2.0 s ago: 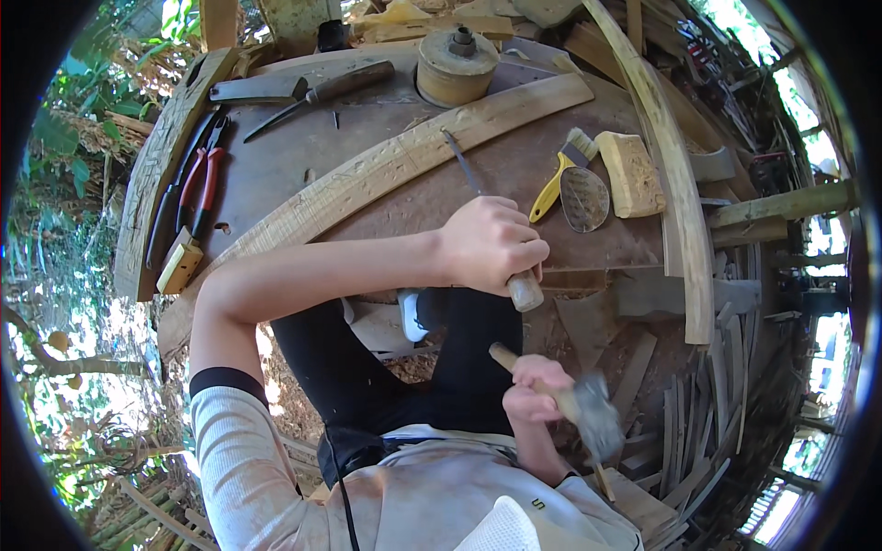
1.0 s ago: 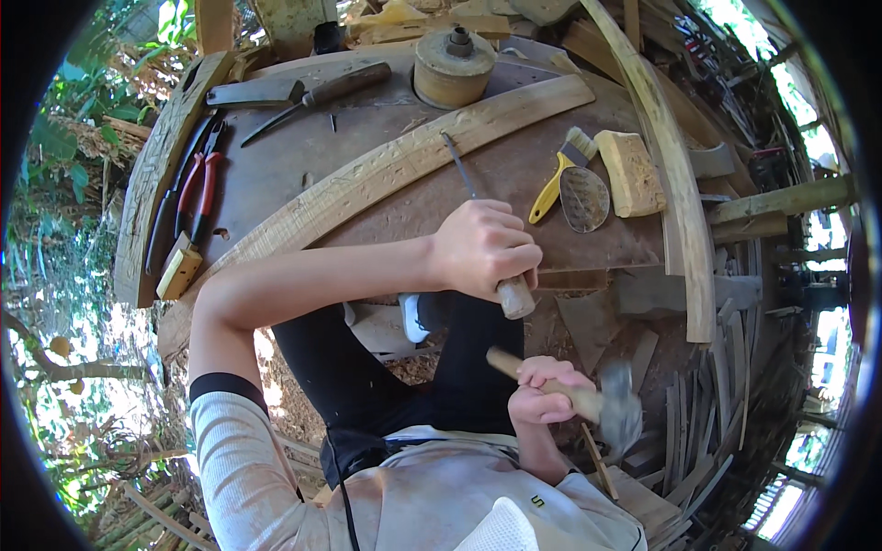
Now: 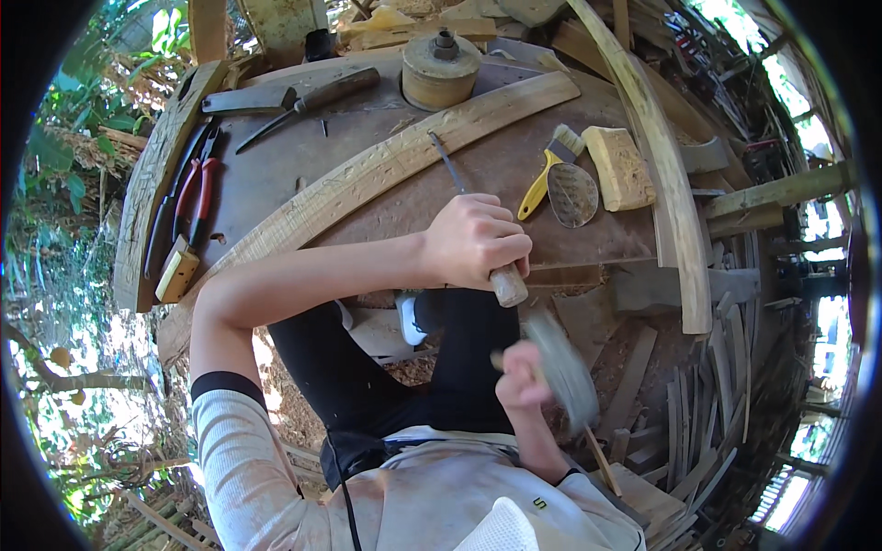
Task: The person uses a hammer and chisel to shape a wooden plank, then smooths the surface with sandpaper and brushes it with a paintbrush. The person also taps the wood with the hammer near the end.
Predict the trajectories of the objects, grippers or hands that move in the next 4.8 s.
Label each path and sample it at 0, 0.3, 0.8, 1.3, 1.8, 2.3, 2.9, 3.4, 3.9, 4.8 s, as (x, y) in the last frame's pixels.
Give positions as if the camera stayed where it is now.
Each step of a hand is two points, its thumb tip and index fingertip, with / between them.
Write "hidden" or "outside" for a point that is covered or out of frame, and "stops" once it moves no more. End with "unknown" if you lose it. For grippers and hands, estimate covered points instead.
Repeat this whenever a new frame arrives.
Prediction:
claw hammer with wooden handle: (551, 366) (555, 360) (538, 349) (543, 349) (553, 360) (573, 409) (549, 379) (540, 370) (549, 376) (540, 357)
chisel with pale wooden handle: (480, 225) (479, 228) (399, 78) (464, 188) (472, 223) (479, 218) stops
left hand: (511, 276)/(509, 267) (505, 278)/(505, 270) (437, 57)/(424, 86) (503, 218)/(488, 218) (500, 275)/(496, 265) (509, 265)/(500, 254) (510, 265)/(505, 258) (508, 269)/(506, 262) (508, 273)/(508, 263) (511, 266)/(510, 258)
right hand: (524, 371)/(523, 362) (528, 361)/(521, 361) (520, 354)/(512, 354) (528, 356)/(517, 353) (532, 370)/(522, 362) (542, 403)/(533, 401) (502, 375)/(520, 369) (501, 364)/(510, 367) (512, 363)/(511, 363) (522, 356)/(515, 368)

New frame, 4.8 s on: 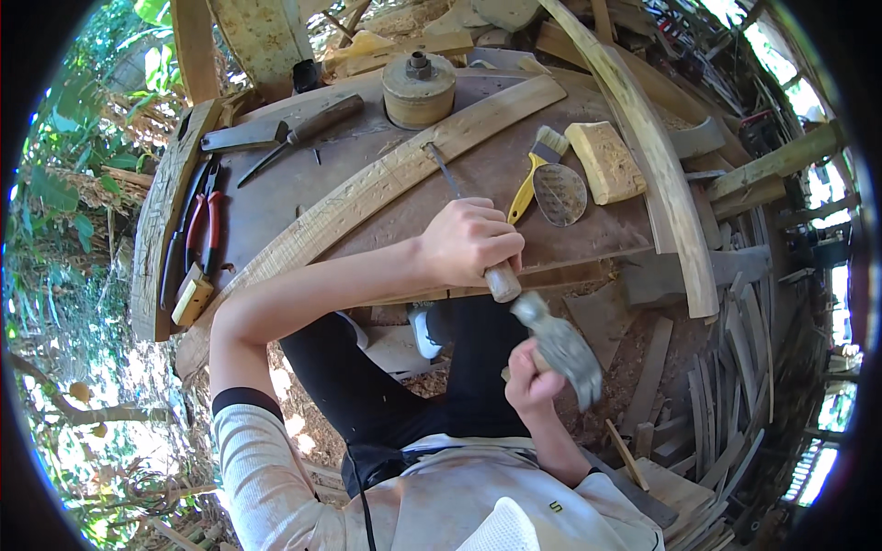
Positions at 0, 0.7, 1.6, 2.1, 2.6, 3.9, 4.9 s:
claw hammer with wooden handle: (547, 357) (554, 361) (549, 335) (561, 354) (616, 433) (571, 380) (569, 399)
chisel with pale wooden handle: (473, 227) (476, 226) (454, 176) (482, 231) (501, 226) (496, 223) (503, 224)
left hand: (507, 271)/(505, 262) (509, 270)/(507, 262) (491, 157)/(476, 175) (518, 262)/(505, 257) (530, 262)/(521, 254) (525, 272)/(522, 262) (528, 266)/(528, 257)
right hand: (529, 358)/(524, 370) (526, 357)/(522, 363) (532, 340)/(529, 346) (543, 358)/(534, 357) (577, 408)/(584, 400) (540, 377)/(544, 369) (534, 364)/(527, 369)

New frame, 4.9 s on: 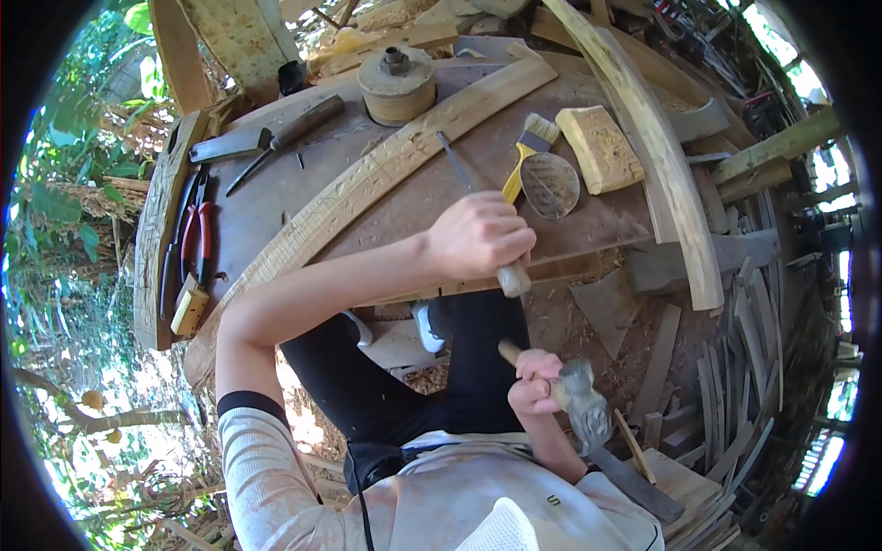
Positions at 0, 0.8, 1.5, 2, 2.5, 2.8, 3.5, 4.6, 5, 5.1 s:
claw hammer with wooden handle: (562, 394) (540, 350) (502, 355) (602, 298) (654, 141) (639, 132) (632, 128) (619, 125) stops
chisel with pale wooden handle: (484, 219) (385, 126) (496, 409) (578, 348) (643, 160) (638, 158) (628, 137) (627, 149) hidden hidden
round sandpaper disc: (550, 185) (550, 185) (550, 185) (550, 185) (550, 185) (550, 185) (550, 185) (395, 243) (267, 314) (258, 350)
long chiselled wooden plank: (346, 200) (346, 200) (346, 200) (346, 200) (346, 200) (346, 200) (346, 200) (316, 256) (322, 244) (322, 245)
left hand: (512, 260)/(511, 251) (384, 70)/(376, 110) (504, 433)/(517, 421) (438, 417)/(430, 386) (328, 396)/(305, 374) (329, 391)/(310, 371) (322, 380)/(307, 361) (271, 362)/(220, 337) (197, 417)/(197, 405) (200, 416)/(202, 401)
right hand: (525, 359)/(518, 364) (517, 357)/(515, 361) (473, 370)/(470, 347) (558, 305)/(563, 266) (626, 135)/(641, 131) (621, 135)/(637, 127) (623, 138)/(638, 127) (408, 263)/(389, 236) (272, 330)/(256, 311) (268, 360)/(250, 345)

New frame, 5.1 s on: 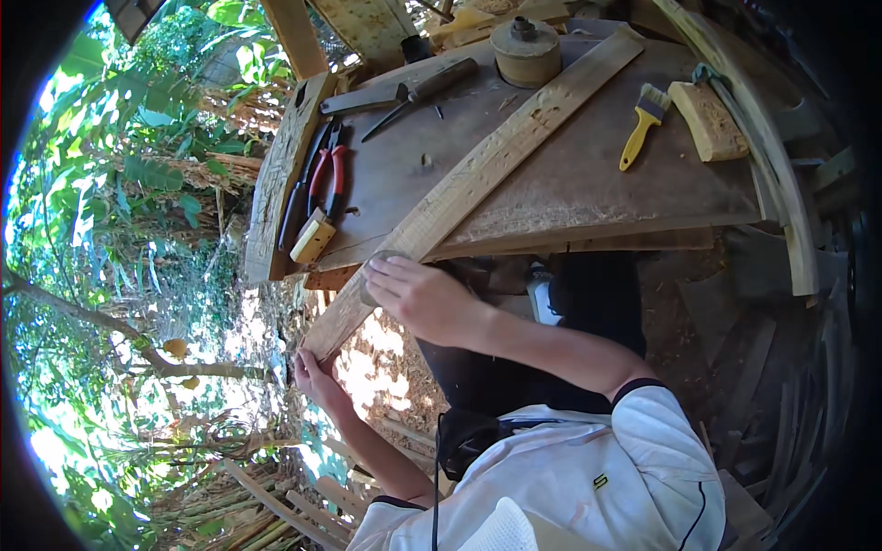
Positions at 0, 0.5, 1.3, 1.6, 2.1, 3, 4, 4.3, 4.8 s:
round sandpaper disc: (384, 277) (450, 205) (531, 147) (515, 166) (524, 160) (489, 181) (484, 192) (491, 186) (482, 185)
long chiselled wooden plank: (458, 190) (454, 199) (453, 212) (445, 215) (437, 218) (450, 214) (448, 213) (450, 212) (447, 219)
left hand: (297, 353)/(302, 340) (290, 363)/(288, 356) (279, 377)/(280, 369) (281, 380)/(281, 372) (274, 390)/(272, 391) (453, 245)/(449, 213) (457, 243)/(452, 214) (456, 243)/(449, 214) (450, 249)/(444, 221)
right hand: (390, 292)/(374, 276) (463, 218)/(447, 194) (541, 163)/(535, 137) (530, 178)/(529, 158) (530, 178)/(528, 150) (491, 209)/(485, 177) (506, 203)/(499, 171) (503, 198)/(494, 169) (511, 188)/(499, 167)

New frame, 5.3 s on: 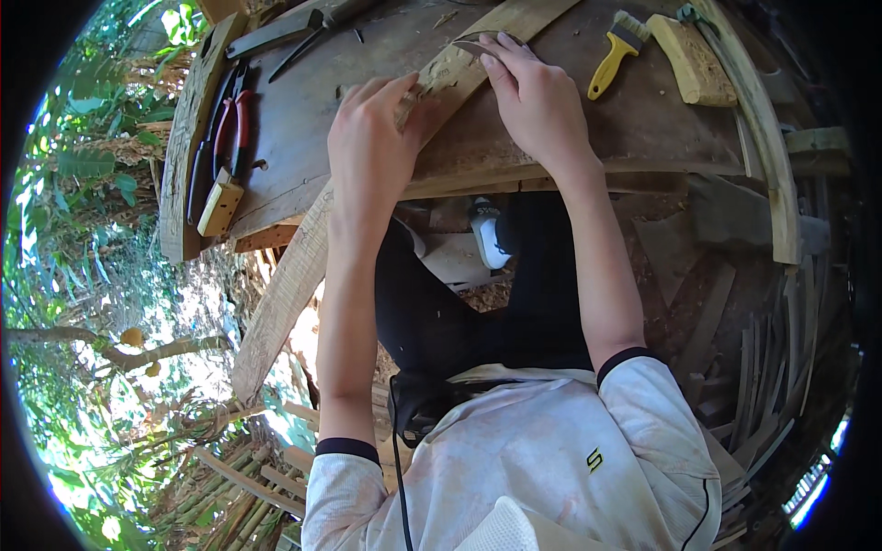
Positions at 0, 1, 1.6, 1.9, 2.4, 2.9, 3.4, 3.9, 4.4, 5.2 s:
round sandpaper disc: (482, 44) (482, 45) (482, 45) (481, 45) (485, 46) (482, 48) (480, 50) (417, 126) (425, 114) (426, 96)
long chiselled wooden plank: (382, 145) (389, 135) (402, 132) (402, 131) (394, 135) (394, 135) (393, 131) (370, 146) (367, 158) (366, 170)
left hand: (420, 103)/(413, 82) (429, 87)/(439, 76) (441, 92)/(431, 94) (436, 91)/(433, 89) (431, 77)/(435, 67) (401, 50)/(397, 56) (405, 167)/(354, 115) (398, 166)/(350, 125) (401, 166)/(357, 127) (337, 264)/(285, 231)
right hand: (493, 58)/(490, 49) (493, 59)/(488, 49) (490, 60)/(487, 52) (489, 62)/(484, 52) (488, 62)/(483, 52) (487, 61)/(482, 52) (458, 82)/(460, 68) (431, 146)/(426, 107) (425, 152)/(419, 106) (407, 143)/(403, 119)

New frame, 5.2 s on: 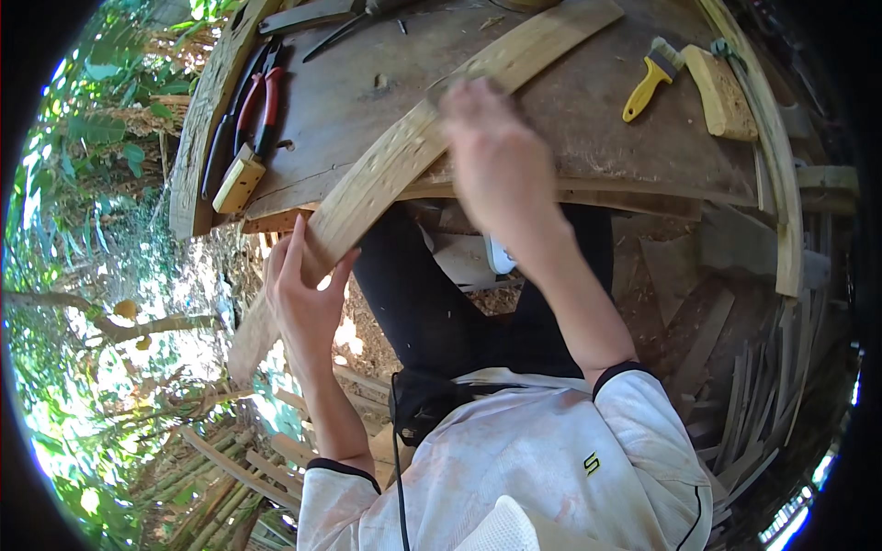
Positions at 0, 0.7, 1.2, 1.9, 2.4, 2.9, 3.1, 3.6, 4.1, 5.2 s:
round sandpaper disc: (462, 96) (458, 117) (493, 78) (538, 45) (535, 41) (429, 144) (444, 136) (507, 54) (456, 127) hidden
long chiselled wooden plank: (390, 164) (406, 178) (392, 187) (386, 168) (383, 176) (380, 193) (392, 197) (431, 180) (439, 176) (393, 211)
left hand: (353, 257)/(302, 218) (357, 297)/(311, 255) (324, 345)/(286, 308) (302, 352)/(264, 323) (306, 355)/(269, 326) (318, 351)/(279, 322) (330, 346)/(288, 314) (397, 293)/(337, 259) (383, 307)/(322, 270) (344, 382)/(303, 340)
right hand: (439, 142)/(436, 117) (448, 157)/(439, 129) (500, 107)/(490, 90) (522, 72)/(509, 46) (508, 96)/(497, 77) (456, 145)/(445, 136) (465, 146)/(454, 133) (508, 98)/(498, 74) (469, 136)/(451, 120) (363, 331)/(360, 316)

